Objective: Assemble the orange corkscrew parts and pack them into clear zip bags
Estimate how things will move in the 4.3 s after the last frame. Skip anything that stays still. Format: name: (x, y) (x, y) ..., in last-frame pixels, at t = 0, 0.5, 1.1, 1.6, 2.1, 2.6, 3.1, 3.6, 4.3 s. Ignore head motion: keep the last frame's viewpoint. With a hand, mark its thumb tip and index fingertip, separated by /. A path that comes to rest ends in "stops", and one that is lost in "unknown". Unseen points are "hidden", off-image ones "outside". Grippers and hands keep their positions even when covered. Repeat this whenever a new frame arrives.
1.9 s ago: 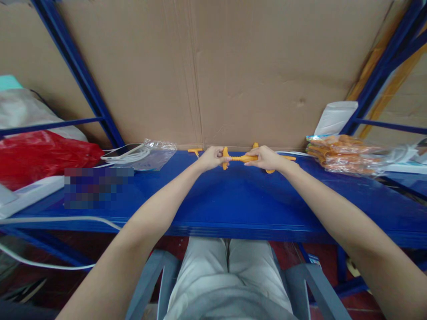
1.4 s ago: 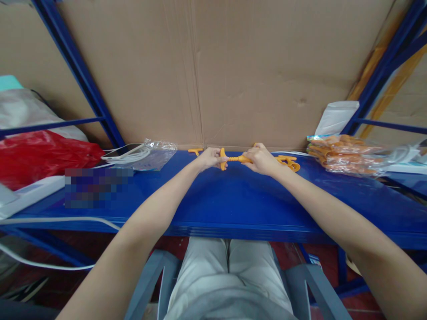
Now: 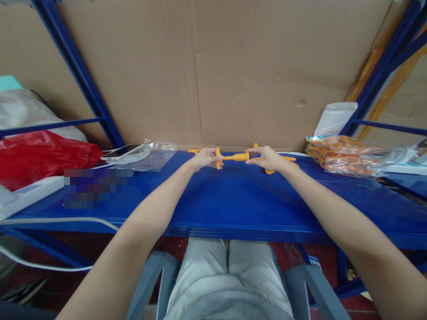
orange corkscrew: (233, 157) (233, 158) (233, 160) (234, 160) (234, 160) (233, 160) (234, 160) (248, 158) (250, 161)
left hand: (225, 159)/(222, 159) (226, 160)/(222, 158) (226, 161)/(222, 160) (227, 161)/(223, 160) (228, 161)/(223, 161) (231, 162)/(223, 161) (230, 163)/(224, 162) (224, 159)/(221, 155) (197, 155)/(199, 152)
right hand: (246, 162)/(242, 153) (245, 163)/(242, 156) (245, 168)/(237, 147) (246, 165)/(240, 156) (246, 165)/(240, 157) (245, 165)/(239, 156) (245, 164)/(240, 156) (246, 161)/(254, 161) (274, 142)/(276, 148)

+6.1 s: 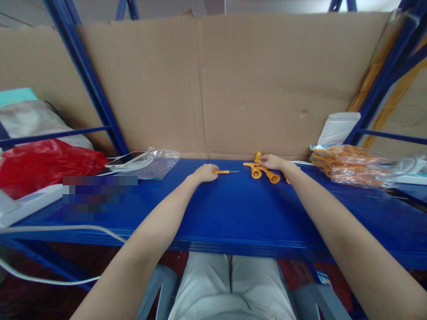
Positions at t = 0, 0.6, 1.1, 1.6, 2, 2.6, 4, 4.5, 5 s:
orange T-handle with metal screw: (222, 172) (221, 172) (221, 172) (221, 169) (221, 167) (222, 164) (231, 162) stops
orange corkscrew sleeve: (258, 157) (260, 148) (285, 132) (286, 148) (283, 149) (272, 154) (251, 162) stops
left hand: (215, 174)/(219, 171) (215, 175)/(218, 172) (216, 174)/(217, 172) (217, 172)/(217, 167) (214, 171)/(218, 163) (214, 169)/(218, 160) (227, 168)/(229, 159) stops
right hand: (260, 163)/(256, 160) (254, 155)/(253, 156) (280, 134)/(286, 133) (286, 149)/(291, 147) (283, 151)/(287, 149) (273, 156)/(273, 151) (253, 165)/(251, 158) (252, 164)/(250, 163) (254, 156)/(257, 167)

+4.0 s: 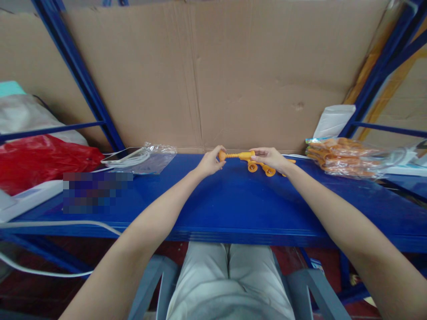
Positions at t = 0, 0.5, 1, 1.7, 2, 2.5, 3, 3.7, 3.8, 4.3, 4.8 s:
right hand: (249, 159)/(247, 152) (249, 158)/(247, 157) (250, 150)/(253, 160) (249, 149)/(252, 162) (247, 157)/(249, 159) (251, 146)/(250, 160) (249, 148)/(250, 161) (247, 149)/(250, 161) (247, 150)/(249, 162) (246, 155)/(249, 161) (248, 151)/(251, 162)

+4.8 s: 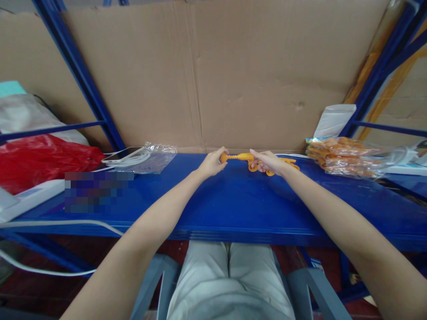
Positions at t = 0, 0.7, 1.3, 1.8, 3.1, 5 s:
orange T-handle with metal screw: (228, 157) (228, 157) (229, 156) (226, 157) (221, 160) (244, 157)
orange corkscrew sleeve: (246, 156) (246, 156) (247, 156) (243, 157) (235, 165) (254, 162)
left hand: (225, 164)/(227, 156) (225, 164)/(227, 156) (226, 163)/(228, 155) (223, 163)/(226, 156) (215, 165)/(222, 160) (253, 161)/(249, 154)
right hand: (248, 150)/(251, 162) (248, 151)/(253, 161) (251, 147)/(255, 158) (246, 159)/(247, 156) (265, 154)/(265, 156) (283, 158)/(288, 163)

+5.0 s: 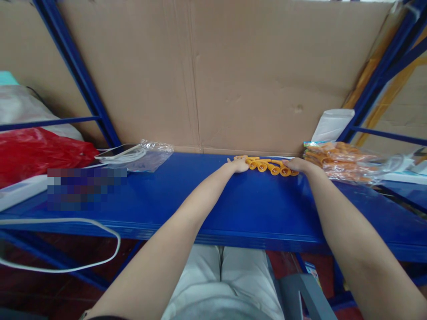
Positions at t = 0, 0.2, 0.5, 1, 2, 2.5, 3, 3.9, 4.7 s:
clear zip bag with green header: (151, 157) (151, 157) (150, 157) (158, 157) (159, 157) (174, 160) (189, 163) (196, 165) (200, 165)
left hand: (250, 163)/(247, 155) (222, 153)/(216, 145) (184, 153)/(170, 143) (179, 149)/(173, 148) (173, 156)/(168, 155) unknown
right hand: (281, 161)/(285, 166) (279, 159)/(284, 164) (278, 161)/(282, 165) (277, 162)/(281, 167) (278, 163)/(282, 167) (275, 162)/(281, 167) (273, 162)/(281, 167) (257, 162)/(256, 160) (246, 166)/(253, 163)

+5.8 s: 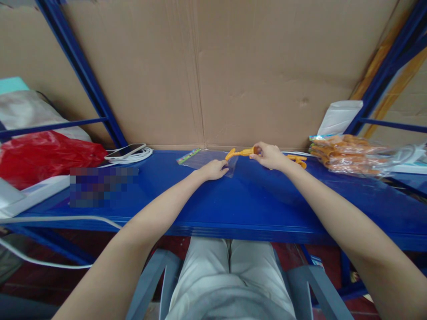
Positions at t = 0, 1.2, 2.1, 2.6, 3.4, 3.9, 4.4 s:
orange T-handle with metal screw: (233, 155) (226, 163) (229, 163) (218, 163) (202, 164) stops
orange corkscrew sleeve: (250, 152) (239, 161) (237, 159) (234, 164) (223, 164) (218, 164) (218, 162)
left hand: (227, 169)/(228, 168) (224, 165)/(225, 158) (227, 163)/(227, 164) (227, 161)/(228, 163) (225, 159)/(229, 161) (193, 154)/(194, 157) (194, 158)/(195, 162)
right hand: (250, 154)/(251, 149) (238, 164)/(238, 159) (236, 163)/(238, 155) (232, 170)/(233, 164) (230, 167)/(221, 168) (221, 166)/(222, 168) (219, 165)/(225, 167)

